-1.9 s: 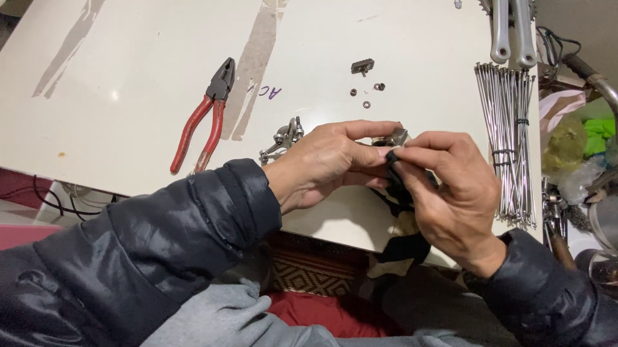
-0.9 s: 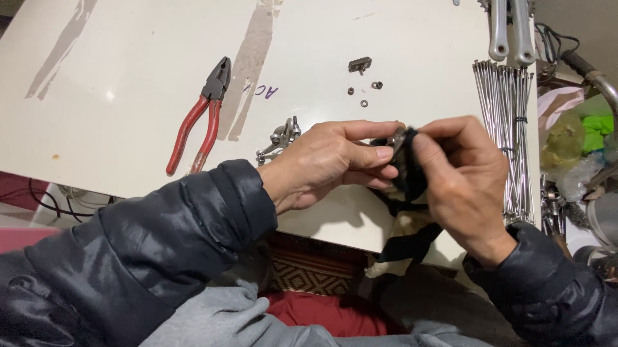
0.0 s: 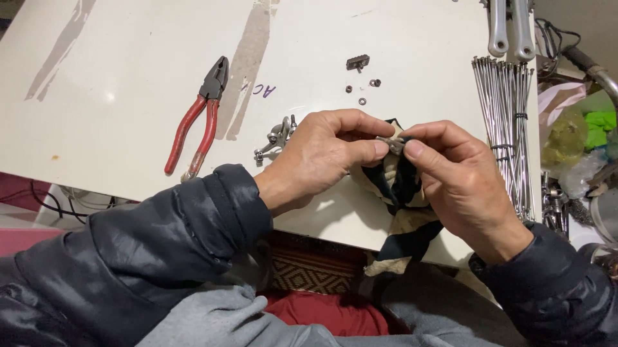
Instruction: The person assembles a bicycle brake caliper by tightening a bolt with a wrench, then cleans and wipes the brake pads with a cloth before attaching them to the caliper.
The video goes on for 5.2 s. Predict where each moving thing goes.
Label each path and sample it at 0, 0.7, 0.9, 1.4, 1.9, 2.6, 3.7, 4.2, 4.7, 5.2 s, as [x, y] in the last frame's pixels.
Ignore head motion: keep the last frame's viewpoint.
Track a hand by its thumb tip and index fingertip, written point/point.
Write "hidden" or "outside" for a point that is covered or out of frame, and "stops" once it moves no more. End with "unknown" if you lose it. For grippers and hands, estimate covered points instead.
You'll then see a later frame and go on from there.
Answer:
black and beige striped cloth: [404, 200] [410, 193] [404, 200] [404, 208] [382, 207] stops
brake pad in metal holder: [394, 145] [376, 141] [377, 149] [378, 153] [377, 155] [377, 158] [364, 168] [343, 139] [334, 141] [338, 141]
silver brake caliper: [278, 138] [278, 138] [278, 138] [278, 138] [278, 138] [278, 138] [294, 146] [301, 147] [312, 152] [315, 154]
left hand: [385, 149]/[396, 135] [382, 156]/[383, 127] [388, 156]/[386, 124] [359, 162]/[387, 132] [385, 163]/[384, 119] [374, 162]/[381, 126] [278, 152]/[279, 112] [302, 160]/[306, 125] [321, 171]/[324, 121] [322, 177]/[329, 122]
right hand: [410, 146]/[404, 136] [422, 140]/[424, 124] [402, 150]/[408, 133] [392, 160]/[389, 155] [427, 142]/[433, 116] [368, 185]/[377, 138] [358, 176]/[363, 166] [351, 148]/[347, 137] [344, 143]/[335, 144] [348, 149]/[341, 133]

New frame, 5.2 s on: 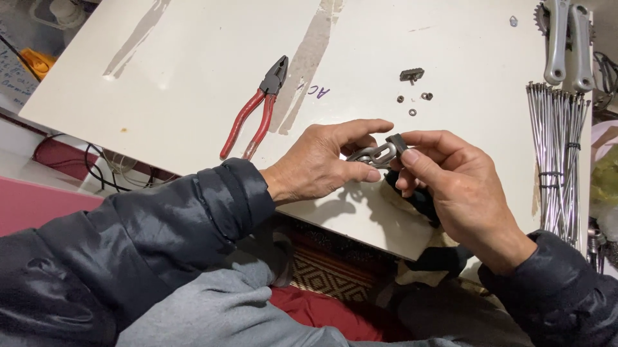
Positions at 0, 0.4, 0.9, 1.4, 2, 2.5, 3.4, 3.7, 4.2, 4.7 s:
brake pad in metal holder: [397, 146] [400, 148] [399, 148] [399, 148] [399, 151] [402, 158] [403, 165] [402, 153] [399, 148] [388, 139]
silver brake caliper: [371, 156] [373, 157] [377, 160] [381, 161] [375, 179] [370, 175] [377, 182] [375, 178] [372, 175] [360, 167]
left hand: [377, 179]/[390, 126] [377, 179]/[392, 134] [383, 184]/[394, 137] [394, 185]/[394, 148] [393, 164]/[401, 144] [389, 161]/[399, 132] [393, 168]/[416, 144] [394, 159]/[411, 143] [394, 152]/[408, 138] [378, 142]/[394, 126]
right hand: [407, 154]/[399, 139] [401, 163]/[402, 142] [412, 157]/[392, 148] [404, 158]/[393, 151] [407, 160]/[389, 150] [405, 175]/[392, 137] [410, 150]/[407, 167] [406, 175]/[408, 149] [409, 160]/[407, 147] [422, 161]/[418, 140]

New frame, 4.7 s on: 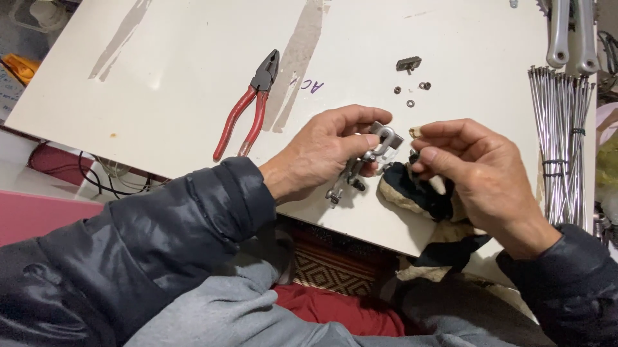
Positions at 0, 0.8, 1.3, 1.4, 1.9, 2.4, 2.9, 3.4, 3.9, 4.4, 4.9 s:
brake pad in metal holder: [387, 135] [370, 124] [371, 123] [371, 125] [369, 124] [370, 125] [378, 129] stops
silver brake caliper: [359, 165] [350, 156] [349, 157] [351, 157] [351, 158] [352, 159] [356, 160] stops
small metal washer: [410, 103] [409, 100] [397, 109] [394, 111] [375, 125] [377, 127] [381, 129] stops
small dark nut: [397, 90] [397, 90] [397, 90] [397, 90] [397, 90] [397, 90] [397, 90] [399, 89] [406, 111] [416, 117] [419, 120]
left hand: [377, 139]/[393, 120] [362, 129]/[366, 112] [363, 129]/[367, 115] [364, 130]/[373, 113] [365, 130]/[377, 115] [364, 133]/[377, 114] [372, 134]/[372, 119] [377, 135]/[374, 120] [374, 137]/[373, 121] [371, 136]/[381, 119] [372, 136]/[382, 121]
right hand: [424, 155]/[419, 134] [413, 103]/[411, 94] [410, 110]/[414, 101] [413, 100]/[414, 92] [377, 120]/[371, 121] [384, 130]/[377, 119] [420, 92]/[418, 85] [405, 89]/[400, 82] [412, 114]/[402, 100] [424, 123]/[410, 112] [427, 122]/[408, 119]

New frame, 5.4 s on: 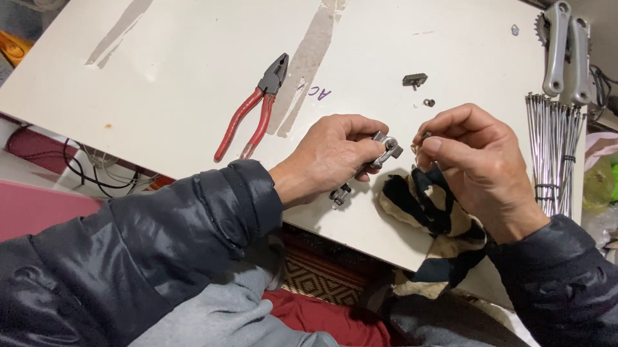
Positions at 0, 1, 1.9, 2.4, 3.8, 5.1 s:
small dark nut: [427, 137] [390, 151] [393, 154] [398, 154] stops
left hand: [385, 146]/[390, 133] [384, 151]/[395, 137] [384, 153]/[397, 142] [387, 155]/[396, 142] [388, 157]/[398, 147] [387, 156]/[397, 142]
right hand: [426, 144]/[429, 131] [391, 154]/[397, 153] [391, 162]/[395, 146] [398, 165]/[400, 152] [394, 169]/[398, 160] [399, 167]/[395, 149]

